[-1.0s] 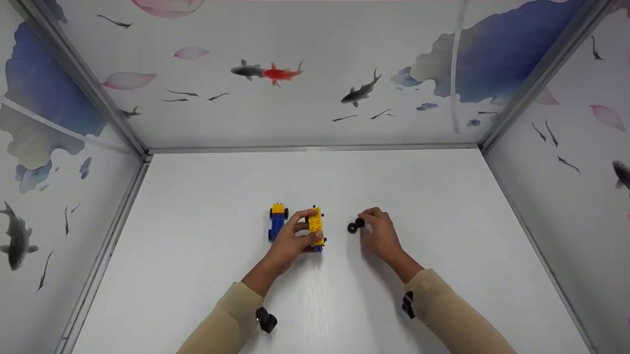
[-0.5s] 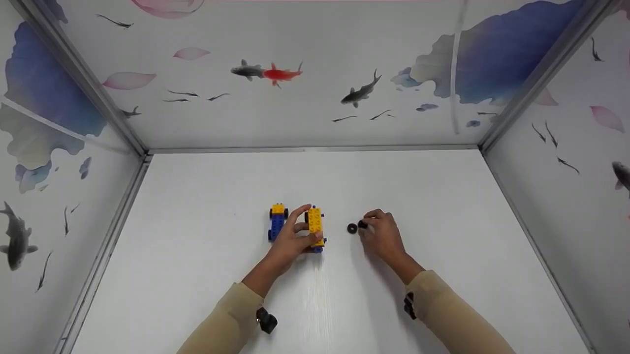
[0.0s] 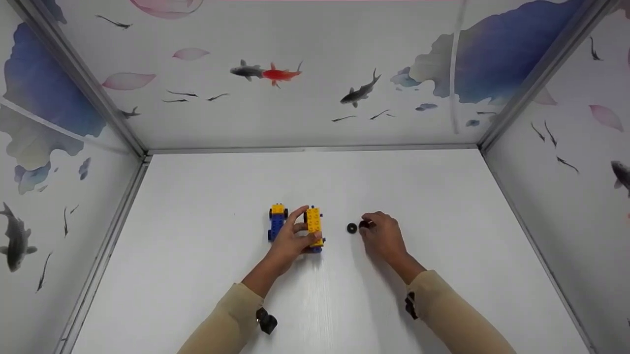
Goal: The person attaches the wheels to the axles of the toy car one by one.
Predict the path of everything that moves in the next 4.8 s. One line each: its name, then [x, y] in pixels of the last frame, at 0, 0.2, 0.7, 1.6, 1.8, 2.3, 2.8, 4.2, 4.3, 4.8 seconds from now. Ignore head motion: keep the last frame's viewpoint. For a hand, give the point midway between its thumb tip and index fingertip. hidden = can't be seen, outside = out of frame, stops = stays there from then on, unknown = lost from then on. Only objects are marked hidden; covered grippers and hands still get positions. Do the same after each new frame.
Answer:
small black toy wheel: [364, 224] [363, 222] [346, 217] [329, 216] [330, 216] [330, 216] [329, 218] [328, 215] stops
right hand: [366, 225] [364, 222] [347, 220] [332, 218] [333, 218] [333, 217] [332, 218] [351, 228] stops

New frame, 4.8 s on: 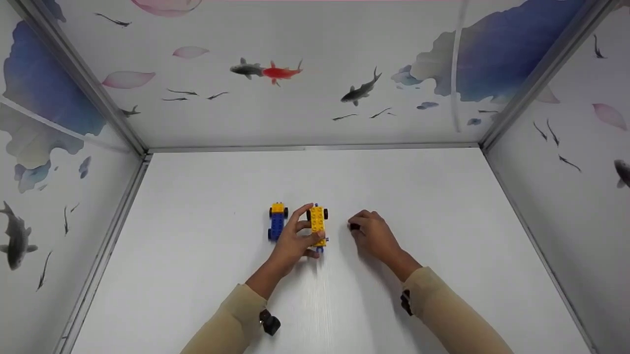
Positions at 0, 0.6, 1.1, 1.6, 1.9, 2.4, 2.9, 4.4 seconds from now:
small black toy wheel: [354, 226] [350, 227] [342, 229] [335, 233] [333, 234] [331, 236] stops
right hand: [354, 227] [351, 228] [343, 231] [336, 235] [333, 237] [333, 239] [331, 236] [326, 226]

